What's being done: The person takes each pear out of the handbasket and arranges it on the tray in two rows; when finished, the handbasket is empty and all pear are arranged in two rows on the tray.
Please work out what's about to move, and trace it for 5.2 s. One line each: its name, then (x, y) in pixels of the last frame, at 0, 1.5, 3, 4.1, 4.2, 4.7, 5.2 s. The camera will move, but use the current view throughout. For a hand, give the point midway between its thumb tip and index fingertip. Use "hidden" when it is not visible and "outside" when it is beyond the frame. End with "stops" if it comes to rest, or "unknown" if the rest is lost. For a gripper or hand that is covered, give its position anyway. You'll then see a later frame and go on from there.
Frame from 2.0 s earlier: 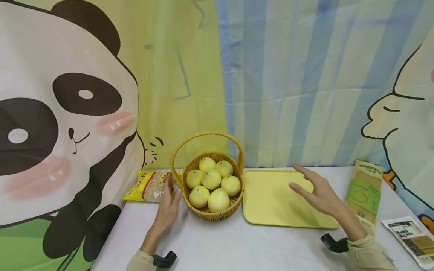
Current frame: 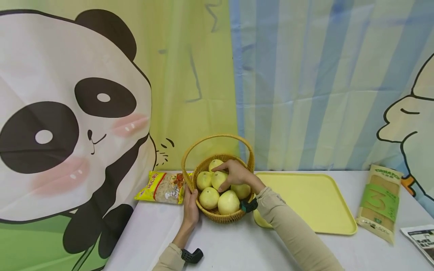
yellow-green pear: (220, 181) (259, 171) (264, 175) stops
right hand: (213, 180) (256, 168) (259, 171) (262, 161) (261, 162) (232, 185) (217, 188)

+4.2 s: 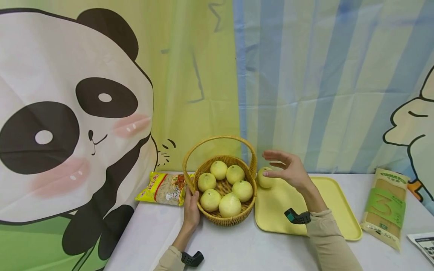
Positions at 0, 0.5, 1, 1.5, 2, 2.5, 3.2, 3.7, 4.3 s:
yellow-green pear: (230, 205) (230, 205) (230, 205) (230, 205) (230, 207) (229, 208) (228, 201) (236, 190) (263, 185)
right hand: (263, 164) (234, 187) (219, 190) (219, 200) (223, 207) (224, 212) (220, 202) (230, 192) (255, 185)

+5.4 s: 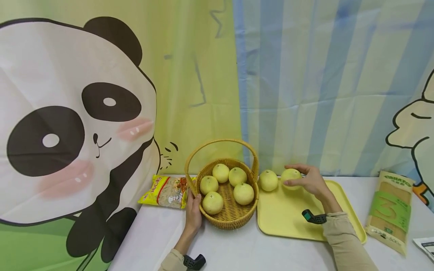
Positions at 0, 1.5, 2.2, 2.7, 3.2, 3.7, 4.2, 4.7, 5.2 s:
right hand: (285, 175) (278, 173) (256, 176) (239, 186) (233, 188) (232, 194) (235, 198) stops

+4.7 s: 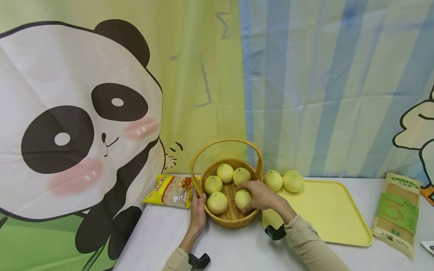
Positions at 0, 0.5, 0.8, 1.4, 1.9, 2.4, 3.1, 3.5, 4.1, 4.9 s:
yellow-green pear: (245, 199) (247, 195) (254, 190) (277, 179) (310, 171) (317, 176) (315, 182) stops
right hand: (238, 202) (238, 199) (246, 193) (274, 177) (304, 167) (312, 170) (310, 177) (310, 177) (304, 170) (248, 182)

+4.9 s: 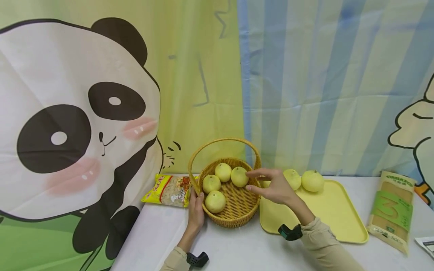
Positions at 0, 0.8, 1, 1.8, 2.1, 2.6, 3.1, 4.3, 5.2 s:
yellow-green pear: (215, 202) (215, 202) (215, 202) (217, 204) (217, 204) (222, 200) (241, 188) (322, 171) (336, 183)
right hand: (246, 181) (215, 192) (211, 199) (211, 207) (212, 208) (216, 201) (236, 187) (320, 165) (333, 177)

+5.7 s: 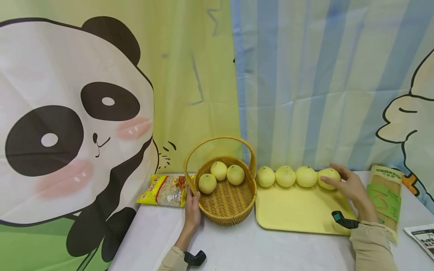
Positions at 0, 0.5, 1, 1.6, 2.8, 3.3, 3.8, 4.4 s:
yellow-green pear: (207, 184) (207, 184) (207, 184) (207, 184) (208, 189) (210, 190) (218, 188) (246, 184)
right hand: (328, 170) (317, 154) (256, 174) (217, 176) (202, 189) (203, 191) (211, 186) (242, 182)

